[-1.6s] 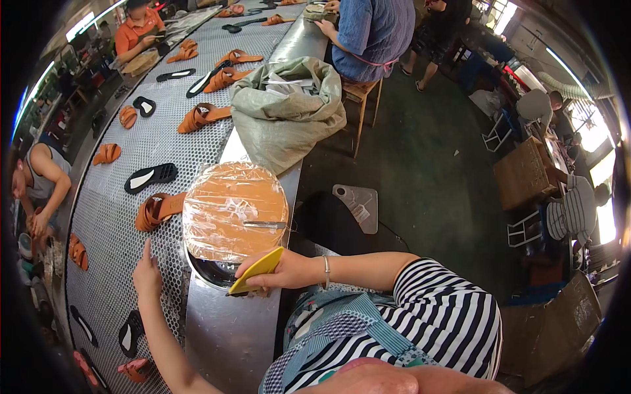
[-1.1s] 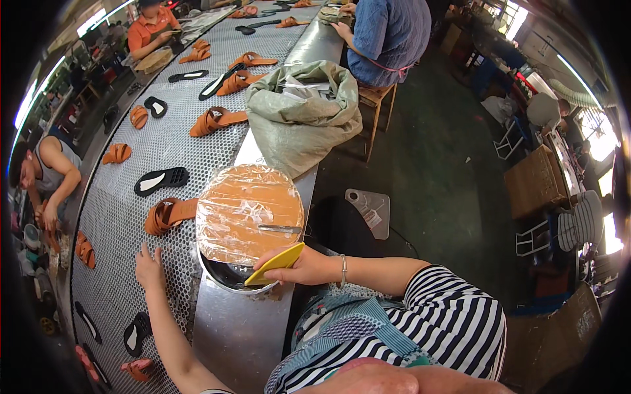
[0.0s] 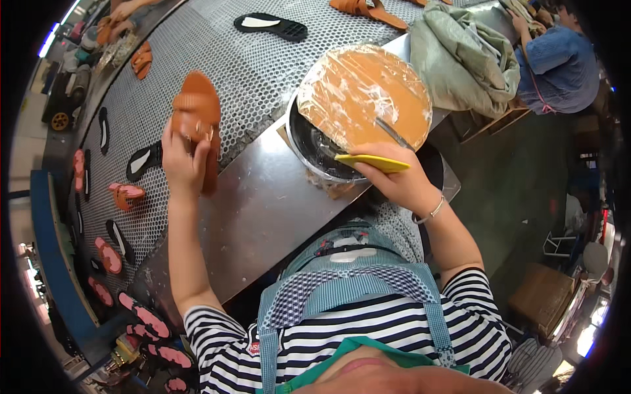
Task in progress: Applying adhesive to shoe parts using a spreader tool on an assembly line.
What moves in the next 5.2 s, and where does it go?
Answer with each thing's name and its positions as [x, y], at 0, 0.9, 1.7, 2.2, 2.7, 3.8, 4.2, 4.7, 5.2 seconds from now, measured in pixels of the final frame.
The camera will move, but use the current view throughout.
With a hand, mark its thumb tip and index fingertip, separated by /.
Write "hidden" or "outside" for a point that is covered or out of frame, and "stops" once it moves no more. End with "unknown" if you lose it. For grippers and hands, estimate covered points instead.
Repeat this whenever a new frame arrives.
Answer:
yellow glue brush: [373, 162] [355, 187] [322, 227] [313, 248] [317, 267] [357, 135] [353, 160] [359, 151] [356, 179]
brown sandal upper with pink underside: [197, 128] [278, 208] [269, 194] [264, 189] [252, 174] [270, 202] [271, 208] [210, 187] [275, 196]
left hand: [213, 136]/[186, 117] [238, 206]/[278, 187] [228, 195]/[274, 181] [225, 190]/[266, 171] [216, 174]/[243, 157] [234, 214]/[262, 187] [224, 211]/[262, 189] [198, 205]/[209, 202] [237, 190]/[253, 201]
right hand: [361, 165]/[356, 151] [341, 189]/[333, 171] [306, 232]/[295, 221] [304, 249]/[287, 245] [314, 264]/[290, 264] [346, 135]/[338, 120] [341, 161]/[332, 146] [347, 163]/[344, 155] [342, 179]/[332, 161]

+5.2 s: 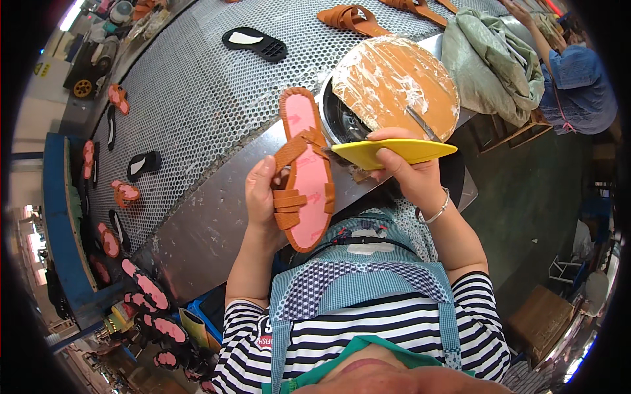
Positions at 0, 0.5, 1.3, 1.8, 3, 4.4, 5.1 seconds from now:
yellow glue brush: [392, 152] [358, 204] [350, 231] [371, 204] [397, 147] [418, 152] [399, 140]
brown sandal upper with pink underside: [305, 169] [310, 166] [295, 150] [302, 156] [197, 121] [163, 139] [163, 139]
brown sandal upper with pink underside: [353, 21] [353, 21] [353, 21] [353, 21] [353, 21] [239, 74] [248, 150]
left hand: [267, 156]/[282, 170] [277, 150]/[287, 171] [268, 128]/[280, 146] [283, 146]/[295, 161] [176, 127]/[186, 129] [248, 67]/[227, 65] [235, 164]/[245, 149]
right hand: [379, 150]/[371, 132] [344, 207]/[333, 192] [347, 230]/[327, 224] [361, 204]/[344, 196] [384, 148]/[379, 129] [402, 156]/[401, 136] [389, 144]/[384, 133]

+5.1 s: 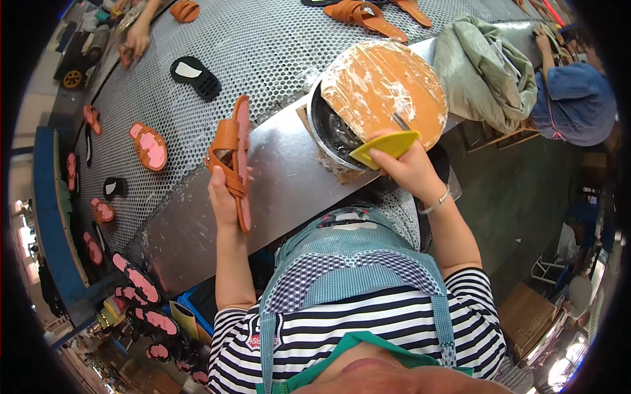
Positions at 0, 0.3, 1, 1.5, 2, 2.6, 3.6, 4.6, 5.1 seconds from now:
yellow glue brush: [385, 148] [397, 144] [391, 126] [368, 191] [377, 164] [381, 173] [389, 110] [400, 119] [383, 119]
brown sandal upper with pink underside: [235, 163] [290, 152] [328, 156] [318, 129] [316, 118] [309, 110] [329, 138] [311, 122] [335, 122]
left hand: [221, 167]/[231, 151] [247, 147]/[294, 139] [284, 143]/[328, 142] [274, 124]/[314, 119] [271, 115]/[306, 107] [272, 113]/[296, 104] [295, 143]/[315, 133] [269, 119]/[279, 134] [301, 115]/[311, 130]
right hand: [375, 152]/[370, 141] [382, 146]/[378, 130] [369, 137]/[370, 119] [353, 186]/[347, 181] [359, 166]/[354, 154] [373, 175]/[358, 164] [383, 107]/[376, 95] [389, 120]/[383, 111] [371, 121]/[362, 108]

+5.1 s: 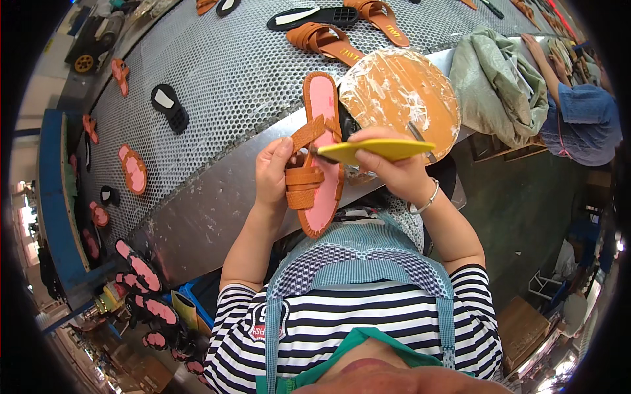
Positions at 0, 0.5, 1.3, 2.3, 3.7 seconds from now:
yellow glue brush: [375, 151] [367, 209] [390, 184] [397, 129] [417, 134]
brown sandal upper with pink underside: [318, 155] [316, 144] [328, 135] [367, 137] [206, 100]
brown sandal upper with pink underside: [324, 43] [324, 43] [324, 43] [324, 43] [308, 66]
left hand: [287, 137]/[297, 153] [281, 124]/[293, 139] [295, 120]/[303, 138] [336, 144]/[337, 150] [300, 81]/[290, 62]
right hand: [361, 152]/[352, 136] [351, 208]/[343, 200] [379, 185]/[364, 174] [386, 135]/[382, 120] [408, 135]/[403, 123]

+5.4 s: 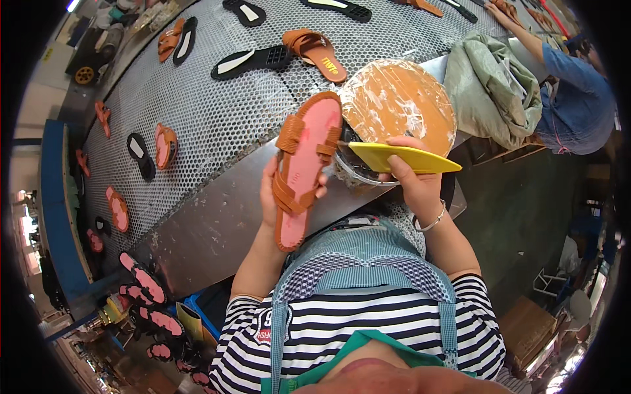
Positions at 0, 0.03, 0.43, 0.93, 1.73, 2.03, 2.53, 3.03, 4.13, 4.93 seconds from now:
yellow glue brush: [402, 158] [403, 158] [382, 170] [384, 171] [365, 215] [372, 198] [379, 203] [411, 137] [415, 138] [409, 148]
brown sandal upper with pink underside: [306, 170] [310, 171] [327, 173] [325, 162] [313, 148] [316, 142] [307, 135] [326, 145] [276, 110] [257, 136]
left hand: [269, 154]/[306, 143] [275, 155]/[313, 144] [294, 155]/[335, 151] [289, 146]/[329, 141] [282, 133]/[316, 128] [285, 125]/[314, 120] [280, 117]/[307, 117] [301, 139]/[324, 130] [262, 141]/[274, 137] [222, 145]/[235, 156]
right hand: [390, 162]/[386, 143] [389, 161]/[387, 141] [369, 168]/[366, 151] [364, 175]/[361, 158] [359, 209]/[345, 200] [361, 199]/[348, 188] [376, 200]/[361, 191] [394, 140]/[390, 123] [404, 141]/[398, 128] [402, 152]/[400, 141]

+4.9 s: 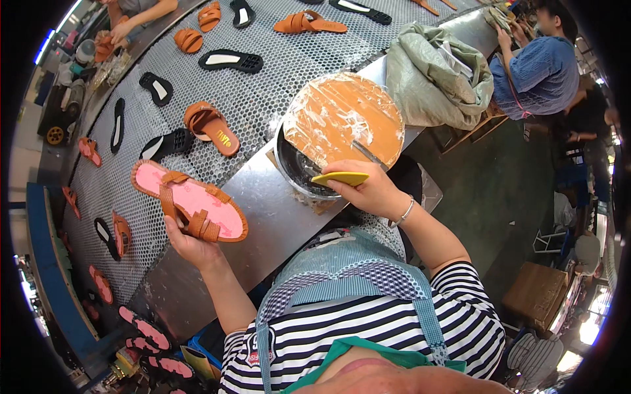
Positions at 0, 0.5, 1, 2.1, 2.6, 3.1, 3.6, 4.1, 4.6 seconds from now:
yellow glue brush: [340, 179] [332, 183] [354, 167] [339, 223] [343, 217] [347, 155] [345, 146] [366, 143] [367, 146]
brown sandal upper with pink underside: [190, 202] [208, 200] [257, 190] [271, 165] [269, 161] [284, 164] [300, 179] [141, 222] [126, 212]
left hand: [164, 217]/[178, 225] [177, 208]/[192, 203] [226, 184]/[245, 179] [246, 153]/[259, 166] [251, 154]/[263, 168] [273, 168]/[280, 175] [298, 180]/[298, 185] [136, 213]/[142, 216] [145, 189]/[146, 185]
right hand: [333, 185]/[329, 174] [329, 188]/[323, 177] [343, 171]/[337, 162] [328, 225]/[313, 219] [337, 218]/[318, 216] [334, 164]/[326, 150] [336, 151]/[330, 140] [357, 145]/[353, 135] [359, 149]/[355, 140]

